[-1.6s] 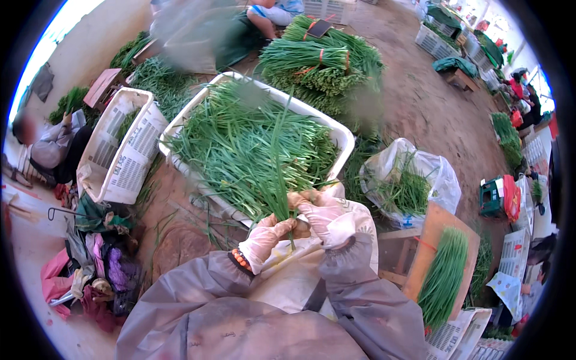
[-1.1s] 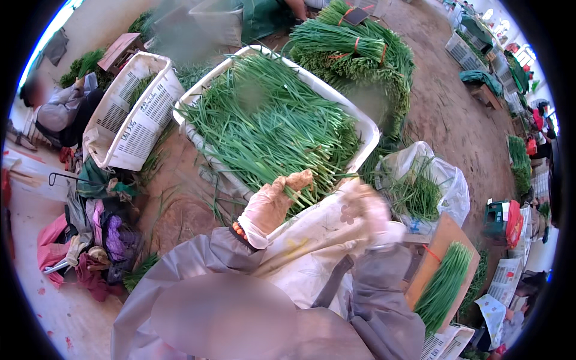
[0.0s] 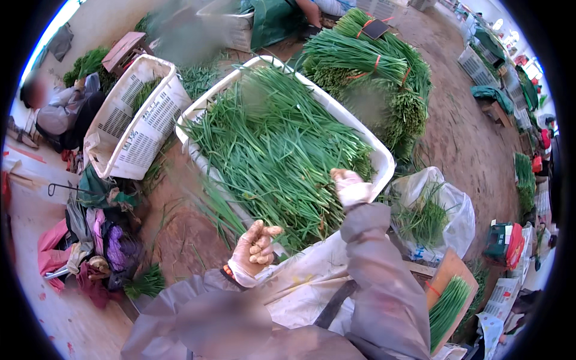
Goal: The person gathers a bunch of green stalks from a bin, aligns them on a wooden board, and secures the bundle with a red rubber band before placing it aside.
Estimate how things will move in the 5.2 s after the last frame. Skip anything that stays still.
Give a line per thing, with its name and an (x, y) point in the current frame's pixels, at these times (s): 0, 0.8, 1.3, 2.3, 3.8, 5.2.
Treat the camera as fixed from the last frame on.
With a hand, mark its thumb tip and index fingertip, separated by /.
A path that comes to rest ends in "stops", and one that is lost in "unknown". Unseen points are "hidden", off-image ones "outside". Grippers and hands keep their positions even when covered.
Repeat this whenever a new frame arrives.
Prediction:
bunch of green stalks: (227, 214) (242, 213) (227, 213) (231, 228) (241, 218) (279, 229)
left hand: (259, 223)/(278, 231) (265, 221)/(282, 224) (249, 222)/(265, 224) (256, 232)/(269, 244) (253, 228)/(254, 239) (283, 244)/(305, 246)
right hand: (335, 174)/(334, 174) (333, 187)/(338, 181) (337, 189)/(333, 160) (335, 195)/(334, 184) (354, 206)/(359, 201) (331, 288)/(306, 283)

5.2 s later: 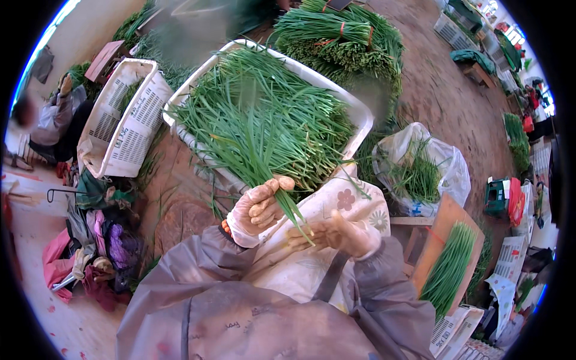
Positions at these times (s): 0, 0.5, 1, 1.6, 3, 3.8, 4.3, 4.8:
bunch of green stalks: (261, 171) (252, 169) (256, 169) (272, 178) (258, 175) (222, 179) (262, 177) (241, 174)
left hand: (267, 185)/(288, 187) (257, 174)/(275, 172) (272, 178)/(288, 174) (282, 194)/(306, 190) (271, 195)/(279, 206) (239, 190)/(252, 184) (280, 190)/(291, 188) (258, 184)/(270, 181)
right hand: (322, 228)/(298, 230) (368, 192)/(359, 191) (305, 211)/(291, 220) (308, 201)/(294, 213) (300, 194)/(292, 193) (313, 151)/(312, 159) (295, 216)/(291, 219) (341, 185)/(345, 173)

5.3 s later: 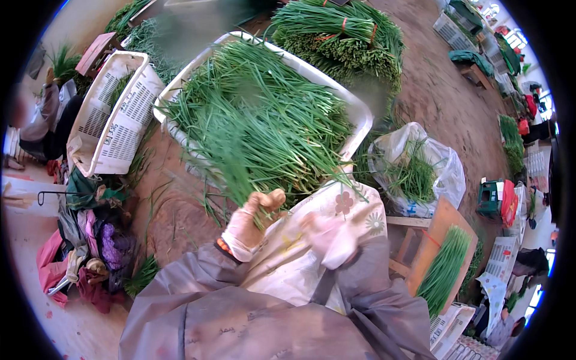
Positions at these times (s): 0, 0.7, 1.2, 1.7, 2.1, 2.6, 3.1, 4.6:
bunch of green stalks: (239, 180) (270, 167) (225, 158) (253, 177) (200, 173) (223, 181) (257, 176) (248, 159)
left hand: (256, 195)/(267, 204) (288, 181)/(300, 181) (245, 163)/(259, 161) (274, 195)/(289, 190) (219, 183)/(228, 187) (240, 189)/(252, 181) (275, 192)/(287, 183) (268, 193)/(284, 192)
right hand: (309, 220)/(310, 215) (324, 207)/(324, 207) (396, 174)/(411, 147) (307, 193)/(308, 197) (302, 159)/(314, 160) (330, 165)/(327, 169) (298, 196)/(302, 192) (276, 220)/(277, 216)

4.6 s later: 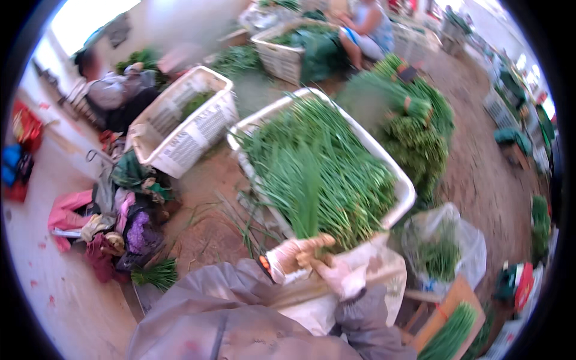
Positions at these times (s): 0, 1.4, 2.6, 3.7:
bunch of green stalks: (306, 207) (321, 211) (329, 222) (333, 284)
left hand: (316, 239)/(328, 241) (316, 248)/(314, 255) (266, 248)/(276, 227) (336, 249)/(349, 246)
right hand: (313, 264)/(314, 261) (314, 230)/(308, 232) (339, 238)/(346, 222) (350, 244)/(351, 203)

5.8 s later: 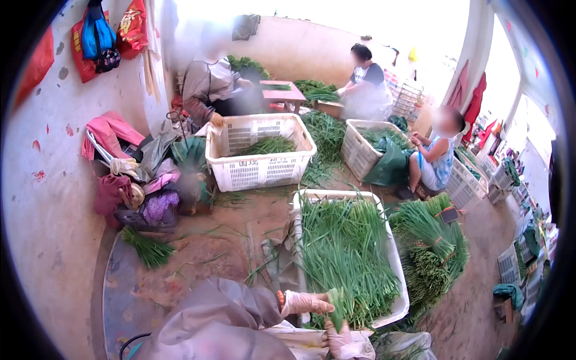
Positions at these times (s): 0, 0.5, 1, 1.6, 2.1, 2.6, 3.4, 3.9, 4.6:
bunch of green stalks: (337, 309) (326, 315) (330, 347) (340, 309) (339, 354) outside outside outside outside
left hand: (333, 309)/(342, 299) (338, 299)/(348, 304) (362, 330)/(367, 334) (347, 287)/(358, 296) (346, 301)/(355, 298) (317, 263)/(328, 257) (357, 276)/(369, 270) outside unknown
right hand: (330, 324)/(327, 324) (309, 328)/(312, 325) (362, 307)/(350, 305) (334, 325)/(362, 306) outside outside unknown

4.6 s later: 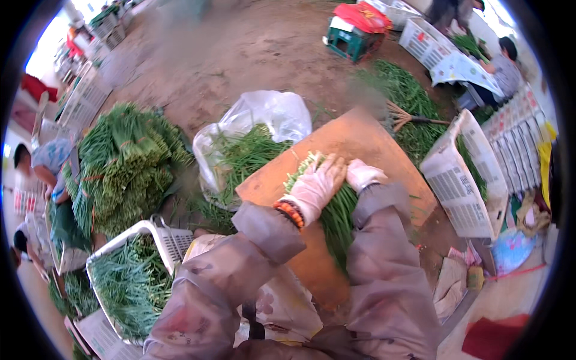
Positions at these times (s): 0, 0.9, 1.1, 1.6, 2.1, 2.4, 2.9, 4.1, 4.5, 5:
bunch of green stalks: (335, 205) (312, 231) (312, 231) (312, 231) (312, 231) (312, 231) hidden (334, 220) (336, 221) (326, 224)
wooden board: (337, 193) (327, 208) (335, 209) (337, 197) stops
red rubber band: (278, 233) (278, 233) (278, 233) (300, 227) hidden hidden hidden (343, 187) (342, 186) (339, 185)
left hand: (336, 186)/(350, 167) (249, 210)/(256, 202) (266, 220)/(266, 218) (293, 240)/(291, 235) (305, 229)/(299, 228) (313, 222)/(307, 219) (323, 216)/(316, 207) (336, 197)/(336, 192) (331, 188)/(332, 177) (336, 193)/(339, 182)
right hand: (358, 166)/(362, 166) (390, 133)/(389, 135) (398, 156)/(412, 155) (376, 170)/(397, 169) (334, 161)/(336, 150) (297, 170)/(300, 158) (283, 176)/(288, 166) (339, 185)/(339, 176) (344, 189)/(343, 181) (343, 187)/(339, 184)

